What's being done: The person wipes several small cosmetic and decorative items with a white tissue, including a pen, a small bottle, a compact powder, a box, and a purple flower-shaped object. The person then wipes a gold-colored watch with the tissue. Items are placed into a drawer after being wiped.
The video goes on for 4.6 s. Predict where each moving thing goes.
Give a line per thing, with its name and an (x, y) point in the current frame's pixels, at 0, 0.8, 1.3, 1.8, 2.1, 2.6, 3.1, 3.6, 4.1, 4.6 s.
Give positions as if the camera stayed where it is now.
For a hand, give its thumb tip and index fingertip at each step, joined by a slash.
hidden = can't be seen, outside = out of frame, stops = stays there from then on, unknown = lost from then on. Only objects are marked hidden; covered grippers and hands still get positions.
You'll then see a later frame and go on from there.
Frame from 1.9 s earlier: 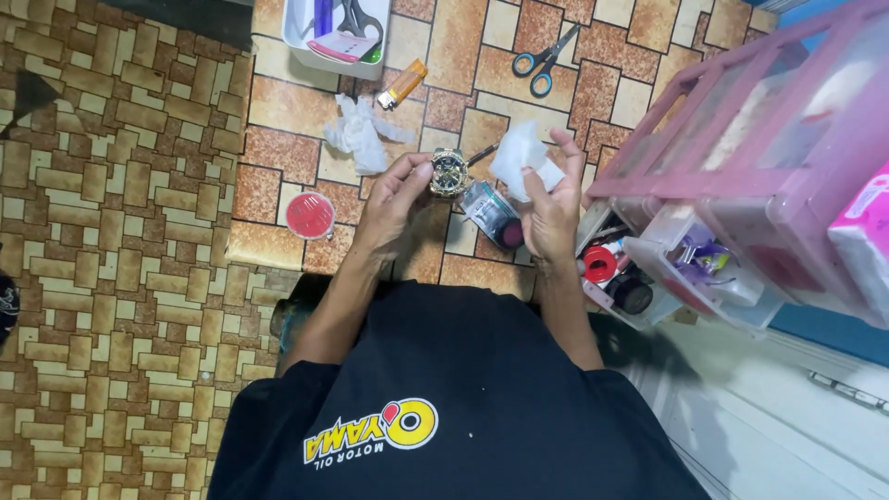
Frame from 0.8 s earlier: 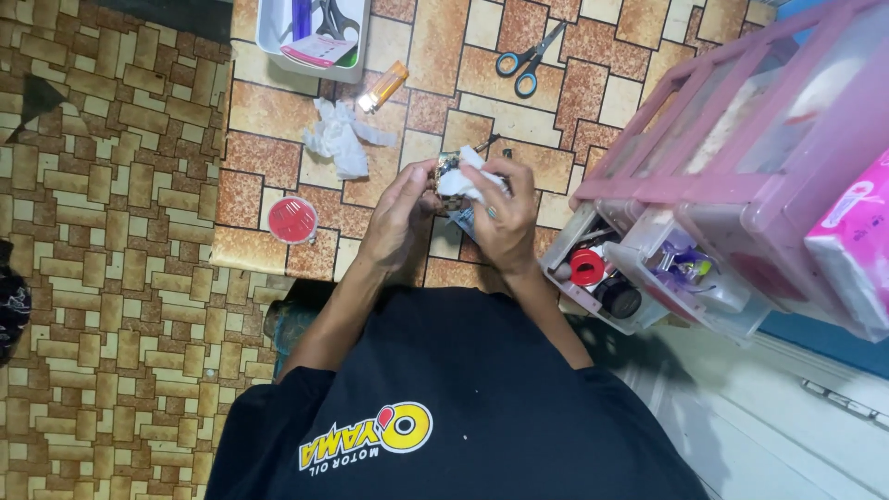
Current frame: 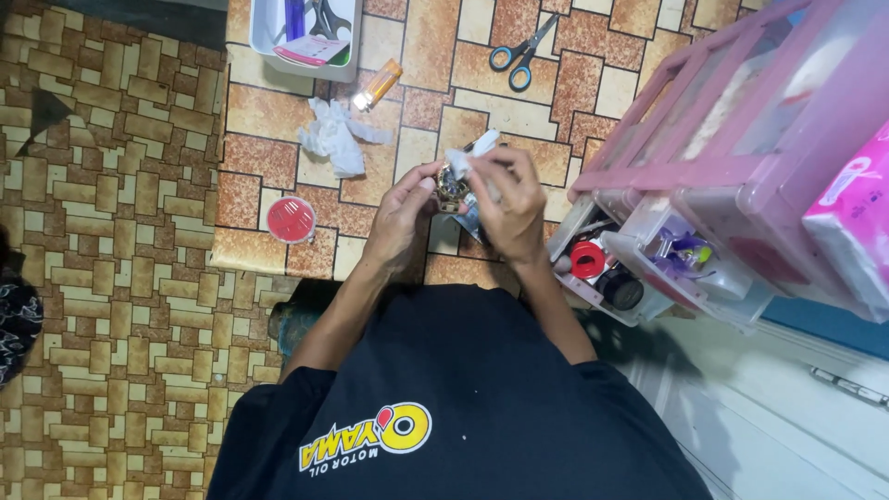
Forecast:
gold wristwatch: (451, 185) (443, 187) (441, 189) (438, 171) (448, 170) (454, 202) (451, 211) (430, 203) (407, 206) (445, 207)
white tissue: (467, 156) (449, 169) (442, 170) (462, 176) (460, 181) (465, 167) (454, 180) (461, 195) (434, 202) (458, 179)
left hand: (430, 181)/(444, 162) (430, 193)/(445, 161) (430, 197)/(442, 157) (426, 198)/(431, 155) (432, 207)/(439, 159) (444, 208)/(456, 180) (441, 208)/(458, 185) (412, 203)/(433, 186) (398, 198)/(426, 184) (429, 194)/(451, 176)
right hand: (471, 172)/(470, 165) (452, 188)/(451, 181) (446, 185)/(446, 178) (465, 189)/(462, 181) (460, 200)/(461, 193) (477, 174)/(471, 167) (462, 189)/(456, 182) (463, 197)/(459, 186) (444, 209)/(437, 197) (466, 183)/(462, 171)

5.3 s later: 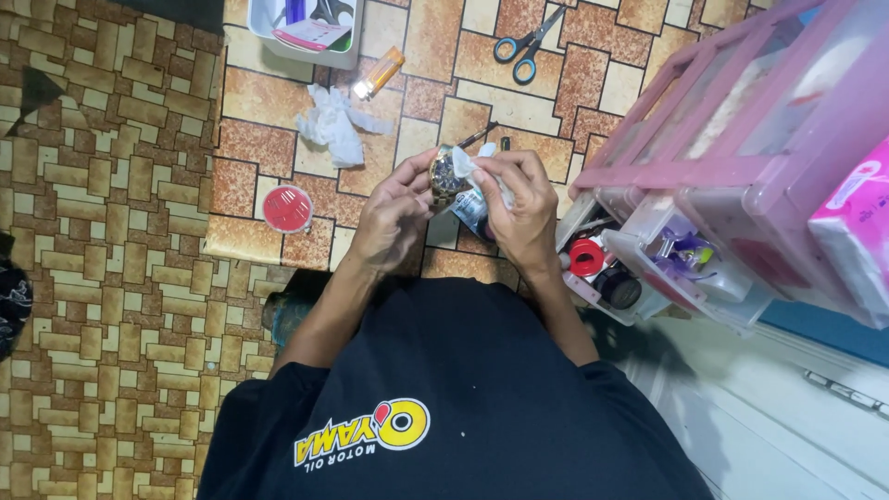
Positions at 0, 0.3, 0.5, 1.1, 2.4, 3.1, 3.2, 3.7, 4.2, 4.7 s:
gold wristwatch: (446, 174) (449, 150) (442, 154) (438, 155) (445, 171) (452, 170) (452, 173) (456, 179) (456, 183) (458, 189)
white tissue: (468, 164) (447, 167) (425, 189) (449, 194) (461, 148) (484, 143) (469, 152) stops
left hand: (427, 208)/(442, 150) (407, 189)/(435, 145) (394, 180)/(428, 135) (372, 158)/(426, 133) (378, 156)/(441, 142) (381, 158)/(449, 147) (384, 158)/(451, 147) (406, 168)/(450, 153) (453, 195)/(456, 149) (456, 200)/(460, 152)
right hand: (478, 171)/(475, 158) (449, 184)/(448, 177) (427, 205)/(424, 199) (451, 207)/(449, 199) (466, 163)/(464, 157) (493, 155)/(492, 147) (475, 166)/(474, 158) stops

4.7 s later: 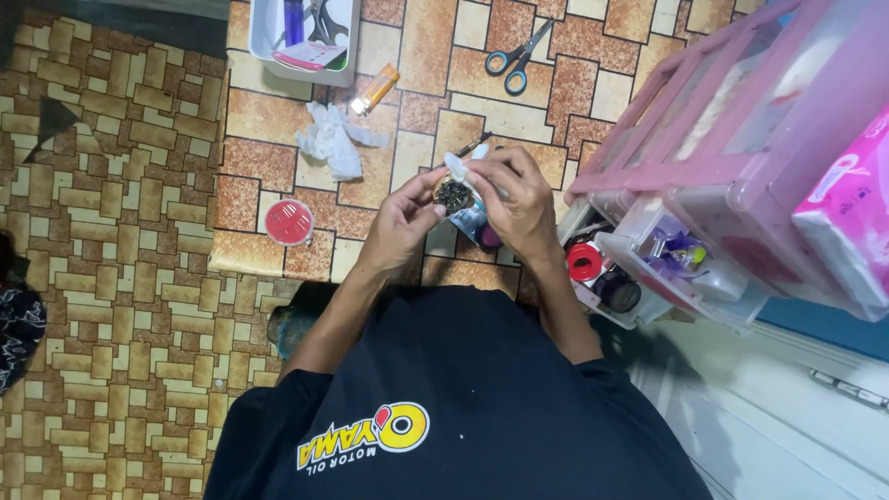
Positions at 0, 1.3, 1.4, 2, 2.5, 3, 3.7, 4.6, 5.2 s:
gold wristwatch: (453, 196) (453, 206) (454, 205) (451, 209) (445, 197) (434, 182) (437, 177) (439, 187) (434, 164)
white tissue: (460, 165) (453, 181) (454, 178) (465, 175) (471, 173) (462, 175) (453, 173) (448, 169) (440, 186)
left hand: (451, 207)/(453, 160) (441, 211)/(443, 155) (442, 212)/(444, 156) (444, 217)/(441, 156) (435, 208)/(432, 153) (427, 195)/(419, 143) (426, 211)/(419, 143) (427, 216)/(419, 141) (417, 196)/(415, 138)
right hand: (468, 173)/(464, 164) (464, 186)/(460, 179) (465, 183)/(459, 176) (477, 182)/(473, 172) (483, 178)/(477, 169) (471, 185)/(467, 175) (456, 186)/(454, 177) (449, 183)/(447, 175) (441, 202)/(439, 196)

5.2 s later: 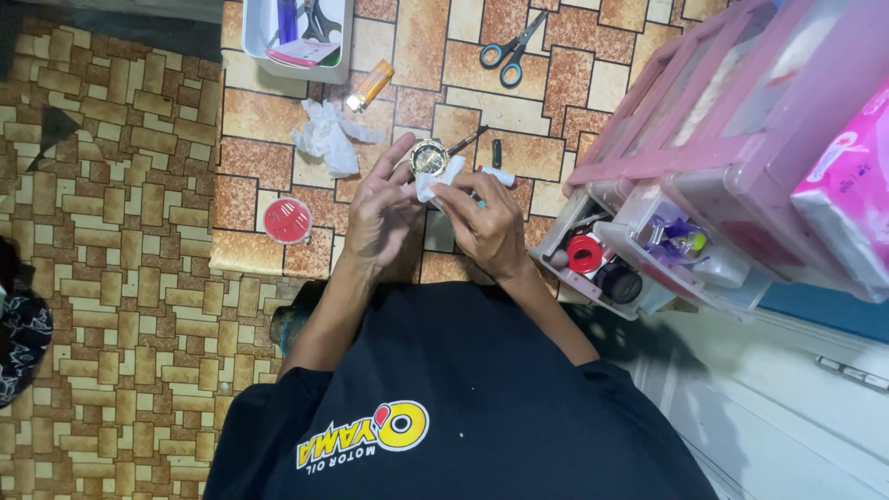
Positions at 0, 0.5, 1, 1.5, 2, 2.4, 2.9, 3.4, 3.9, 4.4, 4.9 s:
gold wristwatch: (429, 160) (431, 160) (425, 157) (407, 169) (416, 197) (426, 207) (425, 205) (433, 205) (423, 178) (417, 194) (415, 191)
white tissue: (435, 181) (435, 184) (443, 183) (443, 177) (446, 168) (447, 169) (445, 175) (438, 179) (431, 172) (419, 177) (421, 170)
left hand: (412, 192)/(410, 135) (409, 177)/(411, 136) (403, 157)/(409, 125) (388, 163)/(409, 144) (403, 178)/(429, 165) (419, 193)/(425, 168) (424, 197)/(426, 160) (422, 189)/(422, 148) (409, 178)/(411, 137) (405, 182)/(407, 140) (413, 172)/(411, 136)
right hand: (436, 196)/(434, 190) (439, 201)/(436, 195) (445, 198)/(441, 192) (448, 190)/(442, 182) (454, 180)/(452, 170) (457, 183)/(454, 172) (458, 185)/(453, 177) (447, 187)/(441, 178) (441, 182)/(437, 174) (426, 186)/(424, 176) (429, 179)/(429, 170)

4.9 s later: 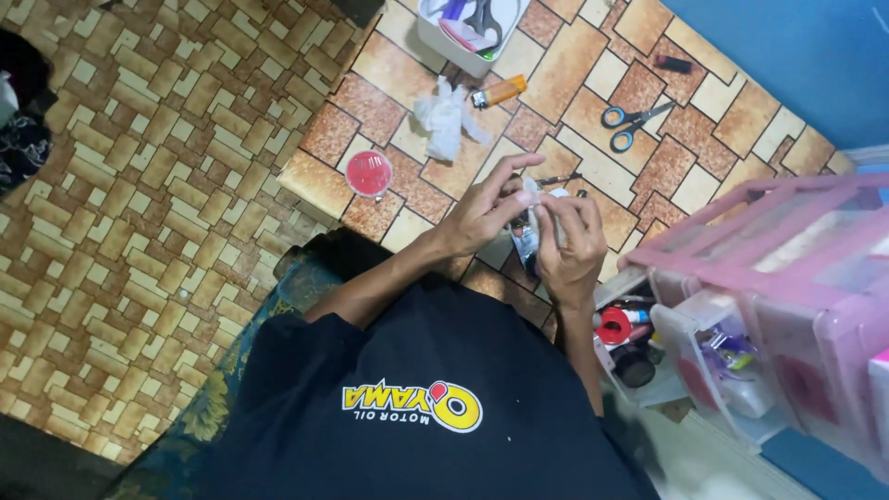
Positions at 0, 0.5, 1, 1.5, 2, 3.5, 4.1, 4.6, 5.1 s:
gold wristwatch: (517, 208) (520, 204) (525, 207) (525, 207) (528, 205) (547, 198) (555, 196) (552, 183) (548, 167)
white tissue: (535, 193) (544, 199) (552, 191) (555, 192) (545, 194) (551, 188) (579, 182) (576, 186) (548, 200)
left hand: (525, 192)/(537, 159) (529, 191)/(543, 161) (510, 183)/(528, 159) (511, 185)/(528, 160) (514, 181)/(531, 156) (549, 173)/(565, 152) (545, 175)/(564, 155) (522, 166)/(546, 151) (493, 132)/(534, 127)
right hand: (539, 205)/(542, 197) (550, 204)/(555, 197) (555, 200)/(560, 196) (558, 204)/(563, 196) (552, 211)/(554, 202) (557, 198)/(560, 189) (582, 194)/(586, 186) (581, 200)/(585, 192) (550, 207)/(551, 197)

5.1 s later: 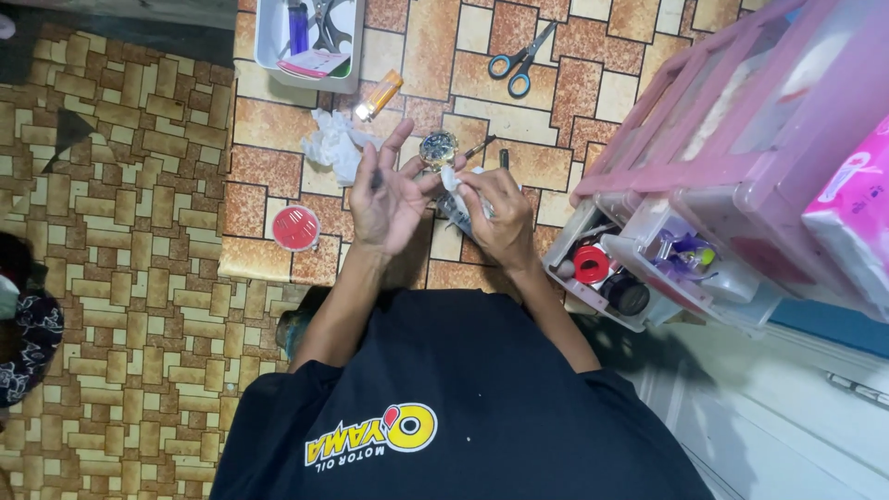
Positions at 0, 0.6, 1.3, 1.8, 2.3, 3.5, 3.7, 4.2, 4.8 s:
gold wristwatch: (439, 150) (423, 157) (440, 198) (437, 206) (439, 202) (438, 188) (439, 186) (447, 188) (449, 188)
white tissue: (454, 181) (463, 170) (462, 165) (452, 174) (452, 170) (447, 177) (450, 173) (461, 165) (467, 167)
left hand: (363, 145)/(411, 117) (376, 143)/(415, 130) (432, 187)/(447, 165) (428, 198)/(438, 155) (426, 182)/(436, 145) (403, 170)/(424, 142) (409, 172)/(429, 141) (411, 178)/(432, 145) (414, 178)/(434, 147)
right hand: (459, 186)/(456, 177) (474, 177)/(469, 169) (470, 169)/(468, 160) (461, 179)/(456, 169) (465, 178)/(458, 169) (459, 187)/(457, 178) (465, 176)/(462, 169) (475, 172)/(473, 165) (480, 179)/(479, 170)

